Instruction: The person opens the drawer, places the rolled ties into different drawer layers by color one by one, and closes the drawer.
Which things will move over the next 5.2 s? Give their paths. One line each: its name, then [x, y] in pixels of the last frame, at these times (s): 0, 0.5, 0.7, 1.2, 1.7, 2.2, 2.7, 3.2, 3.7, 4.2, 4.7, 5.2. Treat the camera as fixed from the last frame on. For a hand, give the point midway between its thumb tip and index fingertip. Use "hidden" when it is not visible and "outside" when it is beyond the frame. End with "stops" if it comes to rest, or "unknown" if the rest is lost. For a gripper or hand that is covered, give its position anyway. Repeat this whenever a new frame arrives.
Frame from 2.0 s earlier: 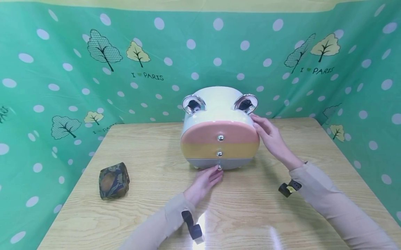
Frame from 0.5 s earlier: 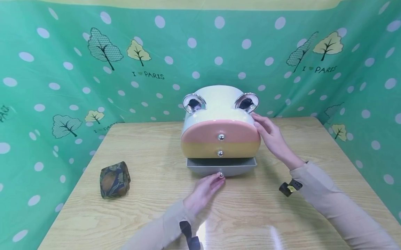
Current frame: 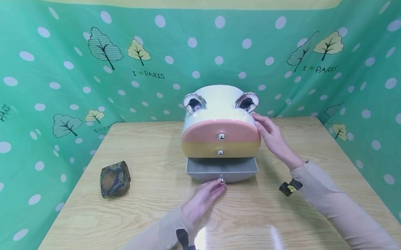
gray drawer with silver knob: [222, 169] [223, 172] [223, 174] [224, 177] [224, 180] stops
left hand: [219, 182] [219, 188] [219, 190] [220, 196] [220, 202] [222, 206] [222, 207] [219, 210] [203, 213] [179, 205] [148, 180] [124, 170]

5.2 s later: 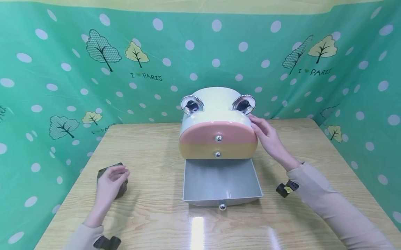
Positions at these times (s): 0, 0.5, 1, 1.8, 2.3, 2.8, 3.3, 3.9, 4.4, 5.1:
rolled dark floral tie: [113, 182] [113, 182] [113, 182] [113, 182] [112, 182] [112, 183] [112, 183] [112, 183] [113, 181] [130, 171]
left hand: [121, 171] [107, 167] [104, 167] [106, 169] [106, 173] [109, 174] [110, 174] [107, 174] [106, 171] [123, 161]

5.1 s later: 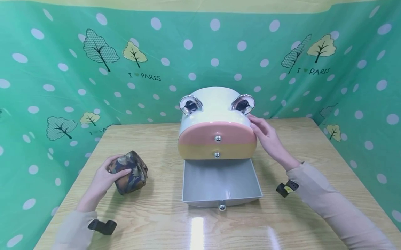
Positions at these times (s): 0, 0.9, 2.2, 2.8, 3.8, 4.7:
rolled dark floral tie: [128, 172] [159, 169] [193, 172] [204, 176] [210, 182] [210, 182]
left hand: [122, 162] [154, 158] [190, 161] [204, 166] [211, 174] [207, 171]

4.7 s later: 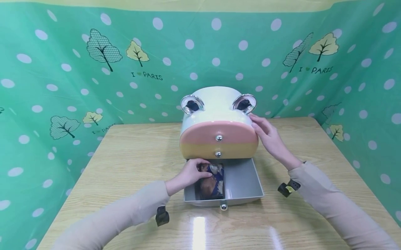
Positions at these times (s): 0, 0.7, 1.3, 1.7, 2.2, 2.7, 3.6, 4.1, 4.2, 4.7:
left hand: [209, 170] [209, 170] [207, 170] [203, 167] [203, 167] [209, 178] [224, 211] [224, 219] [224, 221] [220, 218]

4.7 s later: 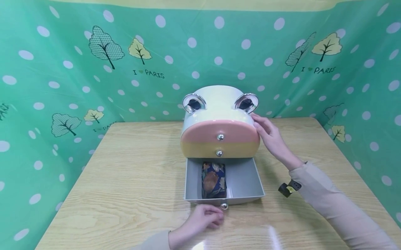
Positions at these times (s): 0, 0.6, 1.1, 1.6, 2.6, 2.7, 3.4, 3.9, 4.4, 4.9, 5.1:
gray drawer with silver knob: [224, 182] [224, 182] [224, 181] [224, 179] [223, 174] [222, 174] [220, 172] [220, 171] [219, 167] stops
left hand: [220, 218] [223, 213] [223, 210] [223, 205] [221, 192] [221, 191] [219, 190] [218, 188] [217, 179] [217, 174] [216, 173]

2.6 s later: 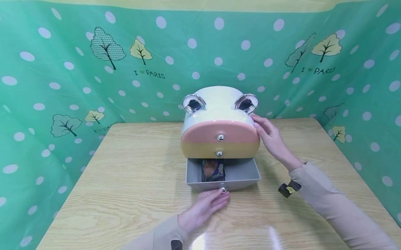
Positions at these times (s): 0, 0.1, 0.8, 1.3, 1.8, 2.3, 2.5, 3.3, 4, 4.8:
gray drawer with silver knob: [223, 174] [222, 174] [221, 172] [220, 171] [219, 167] [219, 166] stops
left hand: [222, 193] [222, 192] [220, 190] [218, 188] [217, 179] [217, 175] [217, 173] [215, 170] stops

